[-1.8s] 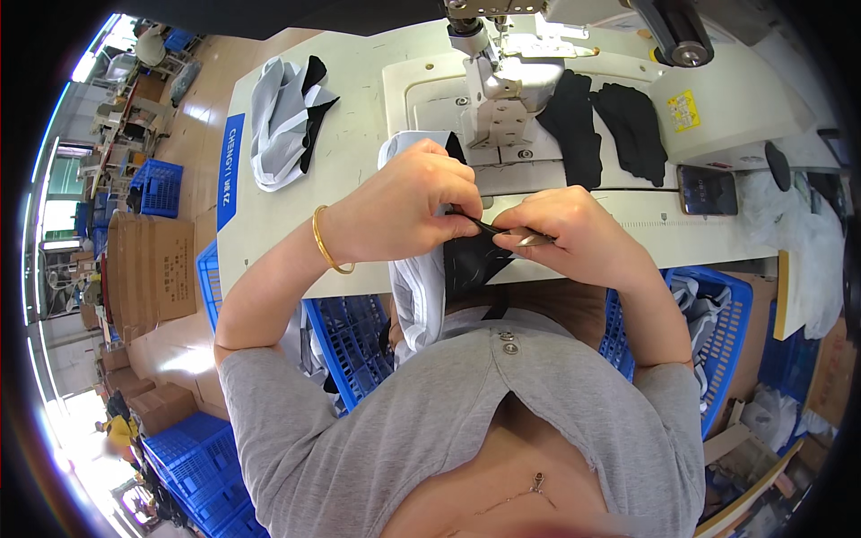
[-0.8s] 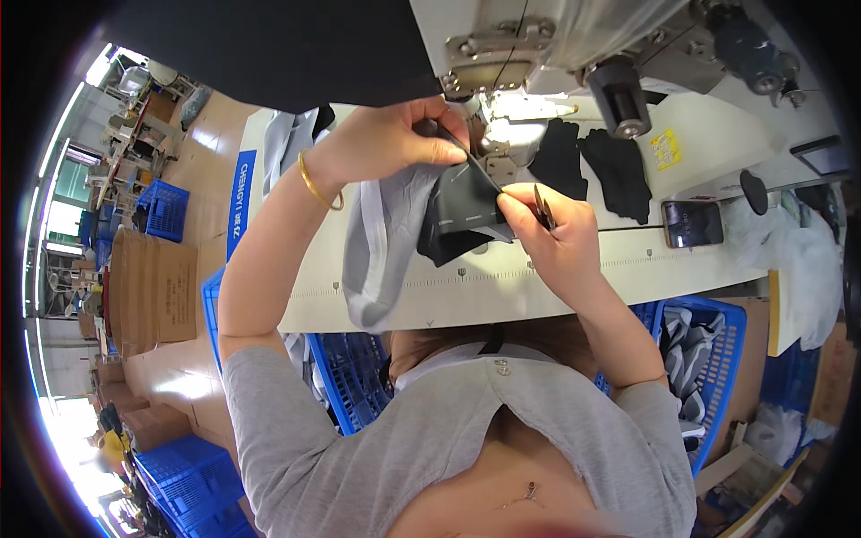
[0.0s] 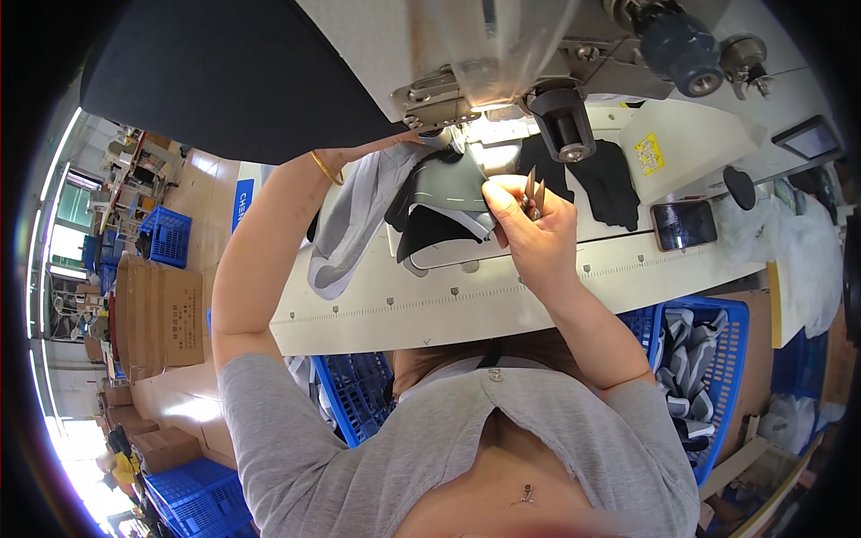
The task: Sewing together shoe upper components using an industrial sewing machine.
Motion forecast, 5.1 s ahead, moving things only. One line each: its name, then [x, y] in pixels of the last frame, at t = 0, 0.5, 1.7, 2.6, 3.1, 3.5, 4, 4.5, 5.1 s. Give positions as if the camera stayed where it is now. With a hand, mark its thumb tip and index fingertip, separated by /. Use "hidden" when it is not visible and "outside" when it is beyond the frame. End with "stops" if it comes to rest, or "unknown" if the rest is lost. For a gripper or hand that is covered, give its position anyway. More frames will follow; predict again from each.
gray and black shoe upper: [401, 199] [365, 195] [376, 160] [372, 154] [384, 149] [407, 147] [404, 144] [417, 155] [342, 166]
metal thread snips: [533, 196] [488, 210] [516, 194] [506, 200] [485, 202] [482, 204] [481, 202] [491, 213] [506, 279]
left hand: [425, 131]/[429, 119] [347, 202]/[348, 185] [452, 208]/[457, 182] [455, 206]/[461, 173] [446, 201]/[454, 166] [446, 205]/[452, 168] [443, 203]/[450, 164] [425, 183]/[420, 136] [297, 162]/[291, 153]
right hand: [488, 191]/[482, 196] [474, 192]/[468, 202] [475, 188]/[462, 195] [466, 194]/[453, 195] [458, 201]/[441, 184] [454, 208]/[439, 176] [453, 207]/[438, 176] [465, 218]/[445, 198] [474, 274]/[460, 263]

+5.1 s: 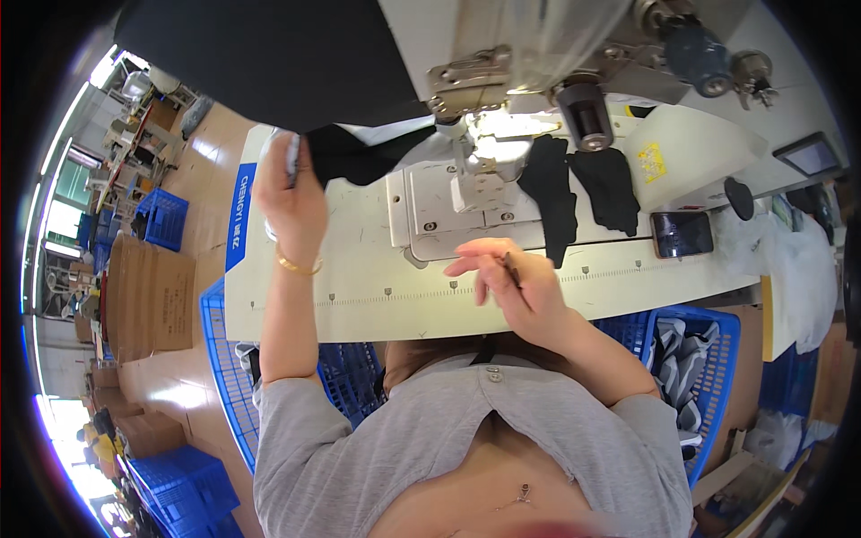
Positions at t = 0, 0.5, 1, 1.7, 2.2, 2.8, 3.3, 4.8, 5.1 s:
gray and black shoe upper: [352, 148] [430, 304] [435, 311] [443, 304] [445, 307] [450, 307] [458, 304] [473, 290] [460, 289]
metal thread snips: [510, 269] [490, 263] [478, 257] [496, 293] [492, 290] [482, 277] [495, 229] [496, 231] [488, 274]
left hand: [308, 141]/[303, 131] [433, 237]/[435, 256] [445, 245]/[447, 259] [440, 235]/[447, 243] [446, 259]/[446, 250] [449, 259]/[449, 251] [477, 263]/[479, 249] [467, 278]/[463, 213] [446, 250]/[442, 211]
right hand: [479, 262]/[465, 251] [466, 268]/[466, 262] [470, 270]/[477, 245] [479, 304]/[488, 290] [478, 294]/[490, 275] [474, 283]/[485, 264] [472, 237]/[479, 223] [483, 243]/[494, 226] [478, 289]/[487, 267]

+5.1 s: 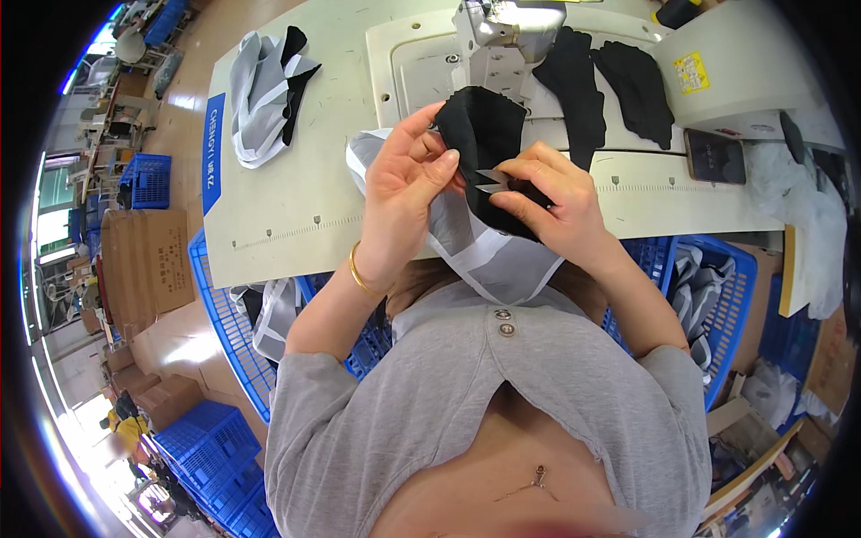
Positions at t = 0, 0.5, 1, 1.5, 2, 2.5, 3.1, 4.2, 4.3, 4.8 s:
gray and black shoe upper: [471, 202] [478, 204] [206, 288] [277, 318] hidden hidden hidden hidden hidden hidden
metal thread snips: [506, 183] [498, 187] [492, 202] [486, 217] [480, 232] [476, 193] [508, 168] [675, 91] [676, 163] [540, 149]
gray and black shoe upper: [269, 95] [269, 95] [269, 95] [269, 95] [279, 93] [293, 119] [457, 221] [501, 219] [493, 212] [516, 245]
black fabric lining piece: [636, 90] [636, 90] [636, 90] [636, 90] [636, 90] [636, 90] [636, 90] [641, 90] [581, 246] [509, 210]
left hand: [452, 153]/[444, 106] [465, 163]/[452, 109] [164, 296]/[168, 301] [306, 284]/[298, 282] [284, 44]/[268, 51] [277, 120]/[266, 100] [427, 195]/[430, 187] [457, 130]/[467, 140] [461, 132]/[472, 142] [477, 155]/[488, 159]
right hand: [494, 202]/[504, 173] [489, 202]/[498, 179] [545, 173]/[533, 164] [490, 189]/[484, 177] [462, 230]/[457, 223] [426, 193]/[419, 136] [468, 185]/[465, 184] [643, 95]/[652, 82] [604, 168]/[608, 148] [507, 180]/[519, 170]

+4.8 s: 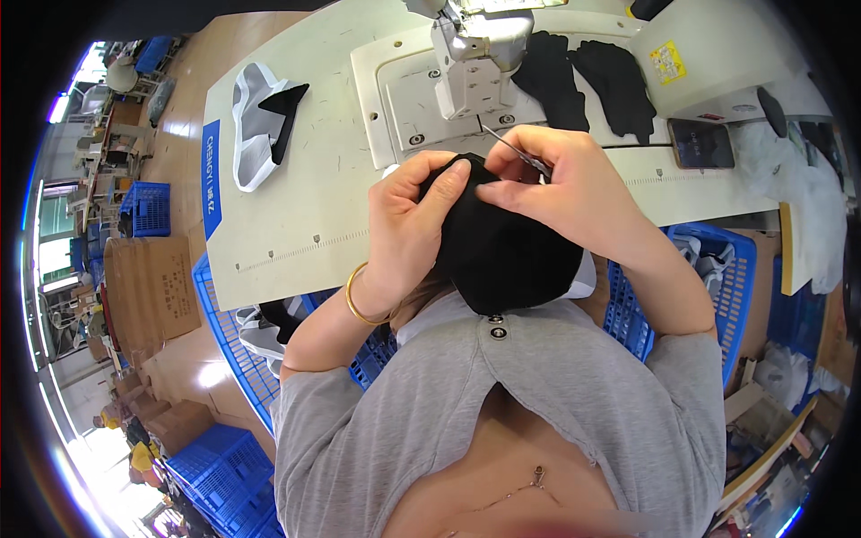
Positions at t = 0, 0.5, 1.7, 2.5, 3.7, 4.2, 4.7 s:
metal thread snips: [522, 153] [527, 154] [540, 165] [544, 151] [530, 83] [526, 90] [530, 91]
gray and black shoe upper: [509, 249] [507, 250] [495, 237] [480, 222] [425, 174] [454, 178] [457, 172]
black fabric lining piece: [498, 215] [495, 216] [485, 196] [466, 175] [420, 88] [428, 51] [399, 52]
left hand: [462, 165]/[474, 168] [440, 160]/[474, 166] [439, 152]/[453, 150] [436, 123]/[442, 126] [430, 29]/[437, 25] [440, 111]/[461, 76] [446, 114]/[464, 77]
right hand: [492, 186]/[504, 176] [498, 179]/[505, 176] [514, 178]/[518, 169] [499, 161]/[497, 166] [483, 82]/[480, 106] [480, 88]/[467, 93] [480, 94]/[463, 88]

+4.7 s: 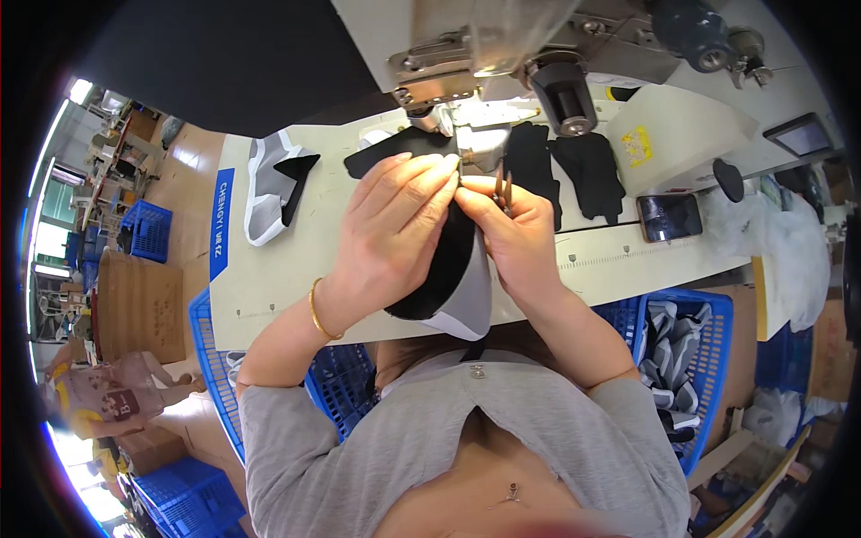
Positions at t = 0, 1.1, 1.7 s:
metal thread snips: [503, 191] [512, 169] [514, 176]
gray and black shoe upper: [441, 256] [449, 226] [424, 212]
left hand: [434, 211]/[450, 181] [439, 189]/[443, 166] [368, 168]/[377, 153]
right hand: [463, 194]/[450, 187] [473, 175]/[466, 168] [476, 172]/[482, 182]

